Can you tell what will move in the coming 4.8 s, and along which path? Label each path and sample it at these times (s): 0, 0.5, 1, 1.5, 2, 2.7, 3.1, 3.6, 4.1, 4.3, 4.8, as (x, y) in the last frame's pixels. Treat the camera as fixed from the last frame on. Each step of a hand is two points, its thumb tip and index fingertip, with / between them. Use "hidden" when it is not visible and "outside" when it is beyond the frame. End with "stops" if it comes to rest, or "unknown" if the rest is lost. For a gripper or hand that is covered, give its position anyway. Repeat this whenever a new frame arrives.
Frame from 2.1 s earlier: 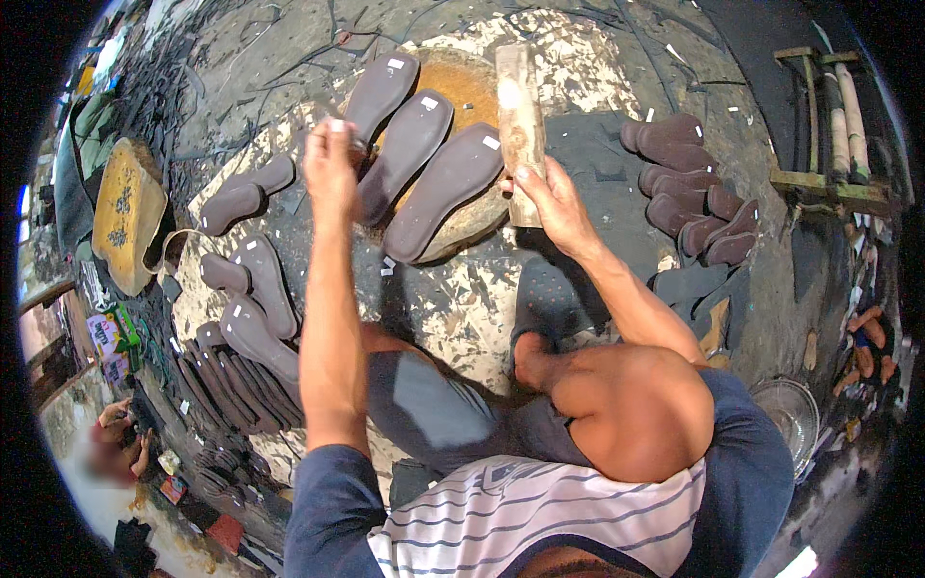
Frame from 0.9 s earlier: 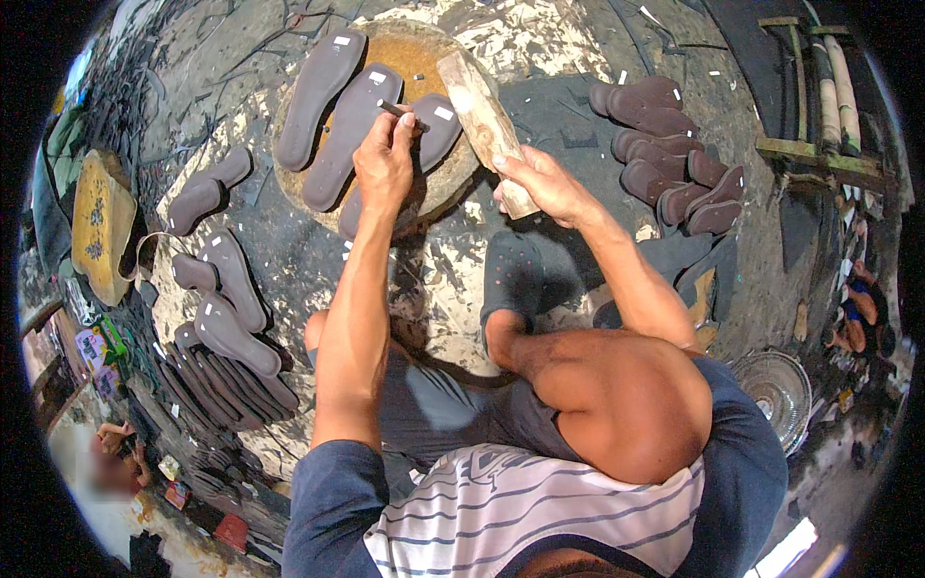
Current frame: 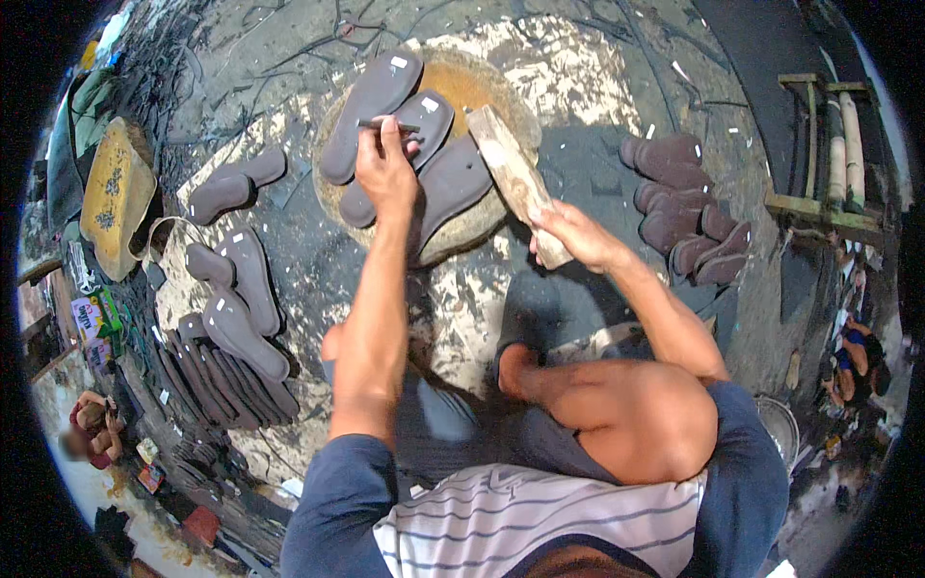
wooden block mallet: (516, 181) (513, 100) (468, 127) (481, 142) (411, 74) (471, 73) (448, 111) (628, 83) (438, 136) (440, 132) (404, 140)
metal hole punch: (386, 126) (385, 107) (400, 113) (362, 69) (377, 75) (416, 95) (335, 117) (349, 113) (345, 127) (347, 126) (358, 135)
left hand: (390, 124)/(398, 128) (398, 106)/(396, 111) (399, 117)/(397, 108) (368, 64)/(371, 70) (396, 77)/(391, 69) (421, 92)/(423, 93) (338, 113)/(344, 116) (359, 117)/(357, 115) (342, 122)/(351, 128) (351, 124)/(357, 126) (373, 136)/(368, 131)
right hand: (534, 210)/(528, 222) (545, 130)/(526, 158) (493, 162)/(489, 185) (498, 165)/(493, 188) (444, 93)/(455, 85) (469, 98)/(457, 102) (461, 128)/(461, 140) (459, 126)/(432, 71) (457, 153)/(460, 175) (453, 147)/(453, 172) (429, 173)/(444, 173)

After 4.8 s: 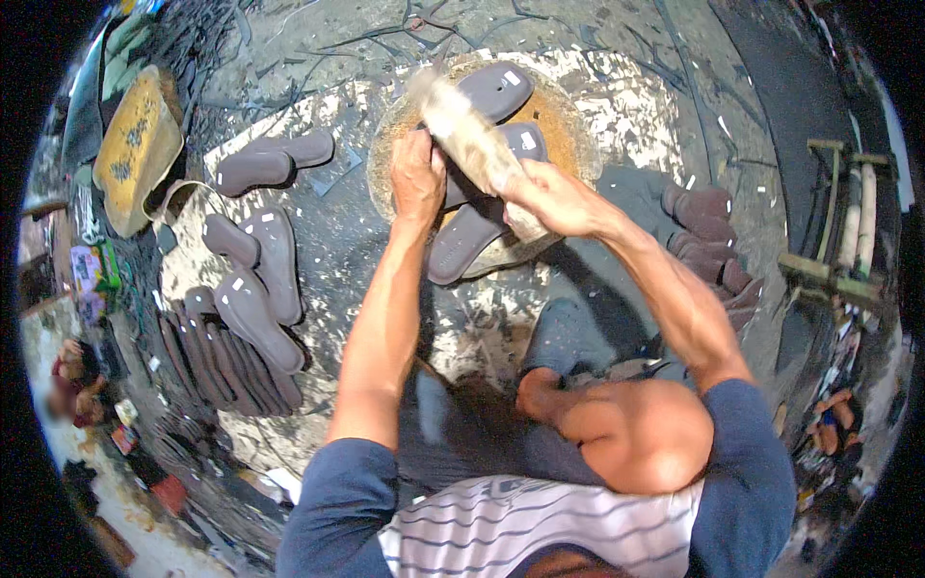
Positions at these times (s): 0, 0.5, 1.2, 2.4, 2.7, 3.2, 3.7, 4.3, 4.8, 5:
wooden block mallet: (477, 149) (506, 137) (549, 127) (584, 149) (485, 195) (517, 198) (756, 233) (525, 235) (772, 304) (510, 244)
metal hole punch: (425, 131) (386, 179) (413, 147) (429, 164) (425, 181) (417, 210) (429, 207) (445, 223) (465, 219) (467, 244)
left hand: (440, 136)/(435, 130) (384, 173)/(390, 176) (422, 147)/(421, 154) (437, 169)/(435, 164) (456, 178)/(455, 165) (419, 207)/(427, 206) (440, 217)/(436, 210) (452, 226)/(454, 225) (470, 231)/(465, 223) (462, 242)/(463, 229)
right hand: (500, 188)/(508, 189) (522, 168)/(507, 170) (568, 139)/(537, 150) (593, 162)/(552, 174) (528, 239)/(534, 209) (533, 225)/(527, 244) (659, 283)/(621, 216) (543, 266)/(537, 273) (622, 327)/(597, 254) (539, 290)/(529, 281)

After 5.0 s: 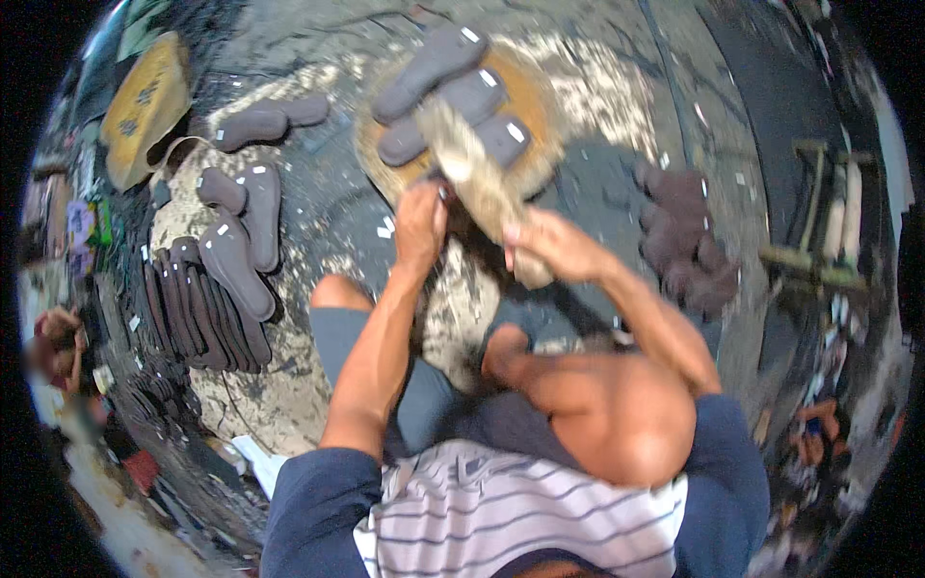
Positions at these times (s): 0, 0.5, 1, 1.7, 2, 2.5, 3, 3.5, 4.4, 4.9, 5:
wooden block mallet: (480, 185) (530, 151) (571, 112) (555, 112) (555, 113) (555, 110) (552, 111) (561, 119) (576, 135) (541, 147) (547, 141)
metal hole punch: (441, 191) (480, 174) (518, 159) (523, 145) (526, 144) (522, 150) (519, 150) (516, 150) (529, 192) (493, 164) (493, 166)
brown sandal sole: (484, 156) (471, 146) (478, 104) (727, 280) stops
brown sandal sole: (236, 267) (236, 267) (236, 267) (236, 267) (236, 267) (234, 251) (215, 238) (448, 73) (431, 77) stops
left hand: (436, 190)/(438, 176) (487, 221)/(482, 193) (432, 137)/(436, 88) (380, 113)/(351, 89) (288, 236)/(258, 209) (275, 279)/(224, 272) (261, 264)/(215, 244) (411, 133)/(425, 84) (475, 198)/(474, 160) (507, 170)/(507, 168) (508, 165)/(508, 167)
right hand: (504, 226)/(498, 227) (524, 202)/(531, 180) (548, 144)/(548, 136) (551, 133)/(538, 139) (550, 130)/(540, 138) (550, 132)/(536, 147) (548, 138)/(534, 143) (550, 140)/(536, 143) (561, 175)/(561, 163) (539, 178)/(527, 169) (539, 179)/(535, 172)

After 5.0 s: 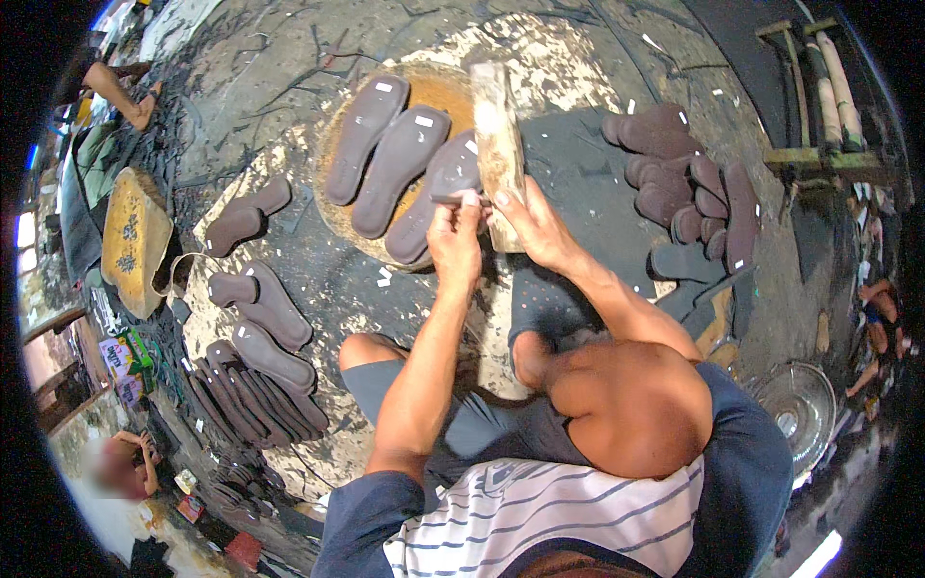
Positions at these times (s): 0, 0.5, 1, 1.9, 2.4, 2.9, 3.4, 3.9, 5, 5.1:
wooden block mallet: (497, 152) (514, 169) (490, 170) (503, 85) (470, 145) (473, 146) (402, 106) (434, 87) (347, 146) (368, 140)
metal hole punch: (454, 199) (431, 145) (437, 160) (395, 127) (404, 133) (355, 96) (358, 108) (344, 102) (336, 150) (335, 154)
left hand: (467, 194)/(470, 194) (446, 144)/(443, 150) (464, 167)/(460, 156) (408, 126)/(404, 130) (408, 135)/(407, 133) (363, 94)/(369, 109) (386, 106)/(380, 103) (355, 99)/(359, 112) (344, 154)/(339, 151) (344, 162)/(337, 156)
right hand: (501, 196)/(499, 186) (526, 193)/(520, 198) (526, 209)/(531, 182) (524, 107)/(510, 131) (492, 163)/(490, 180) (491, 160)/(490, 182) (433, 134)/(442, 130) (443, 105)/(437, 124) (387, 167)/(398, 147) (391, 165)/(407, 175)

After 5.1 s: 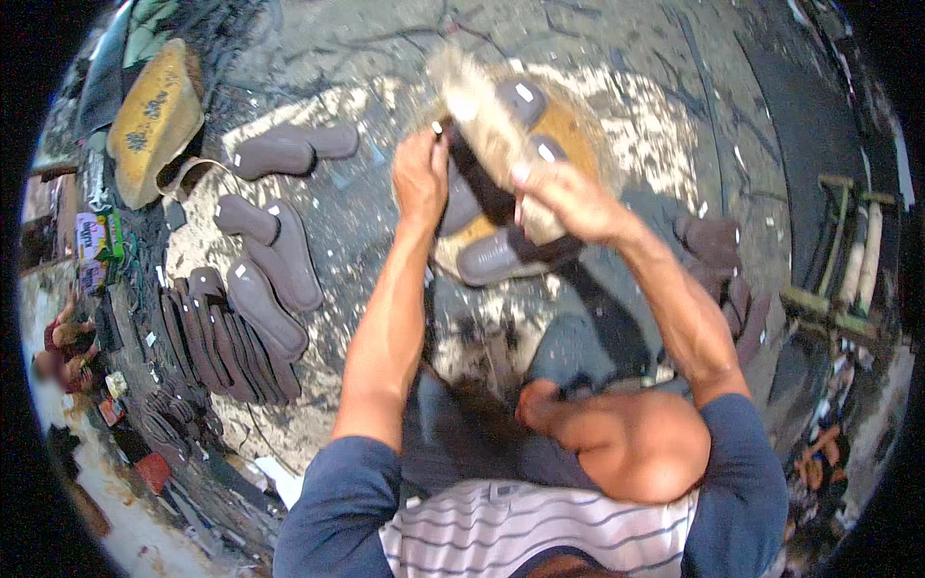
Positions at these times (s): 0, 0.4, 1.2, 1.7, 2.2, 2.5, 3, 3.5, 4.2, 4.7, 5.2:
wooden block mallet: (494, 140) (526, 158) (524, 167) (584, 146) (526, 194) (535, 217) (750, 243) (542, 240) (620, 221) (754, 335) (558, 266)
metal hole punch: (438, 130) (434, 140) (432, 139) (433, 173) (455, 170) (449, 192) (449, 190) (421, 197) (472, 209) (490, 212) (445, 215)
left hand: (444, 142)/(438, 133) (441, 139)/(446, 143) (430, 140)/(430, 137) (443, 174)/(445, 173) (452, 191)/(449, 183) (457, 193)/(458, 188) (466, 201)/(462, 193) (438, 192)/(444, 189) (479, 217)/(478, 213) (495, 229)/(490, 217) (462, 211)/(461, 212)
right hand: (513, 181)/(512, 192) (540, 177)/(534, 199) (540, 190)/(532, 209) (607, 165)/(571, 188) (544, 244)/(533, 258) (553, 244)/(542, 262) (733, 249)/(649, 198) (560, 263)/(547, 274) (637, 241)/(590, 251) (621, 326)/(615, 272) (567, 302)/(551, 301)

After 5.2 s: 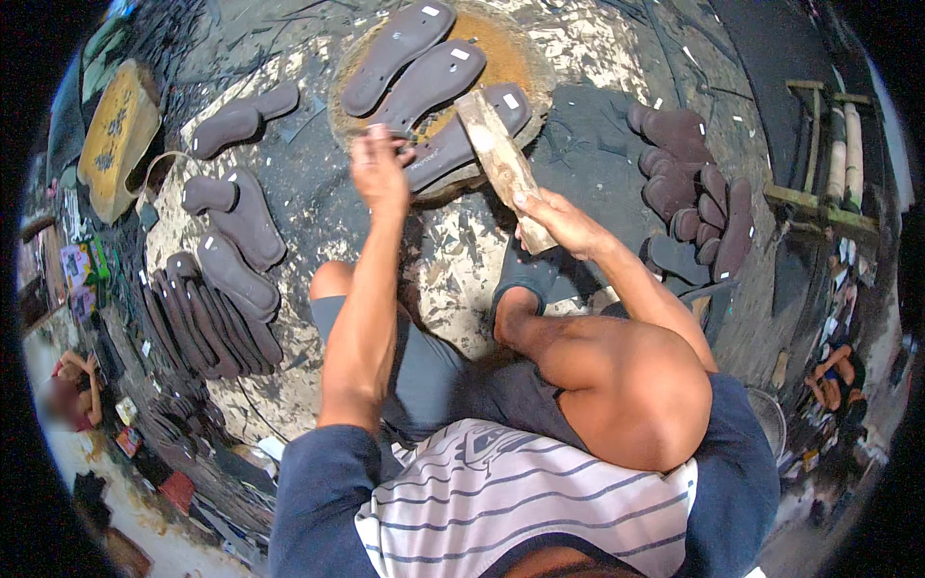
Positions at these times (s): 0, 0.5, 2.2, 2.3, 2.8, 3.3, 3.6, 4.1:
wooden block mallet: (504, 166) (503, 167) (546, 78) (530, 88) (548, 83) (541, 88) (536, 92) (528, 89)
metal hole punch: (383, 139) (415, 148) hidden (502, 145) (521, 140) (524, 139) (515, 143) (494, 143)
brown sandal sole: (460, 140) (460, 140) (412, 41) (392, 35) (733, 178) stops
stack of brown sandal soles: (253, 220) (253, 220) (253, 220) (253, 220) (253, 220) (239, 199) (225, 226) (405, 35)
left hand: (398, 130)/(399, 135) (423, 148)/(424, 150) (399, 114)/(396, 63) (403, 100)/(385, 51) (280, 92)/(244, 103) (289, 218)/(260, 213) (271, 231)/(236, 236) (377, 99)/(374, 62)
right hand: (519, 197)/(507, 206) (516, 192)/(509, 206) (533, 118)/(526, 112) (530, 119)/(521, 112) (541, 113)/(532, 117) (541, 112)/(531, 119) (535, 116)/(525, 119) (519, 120)/(508, 117)

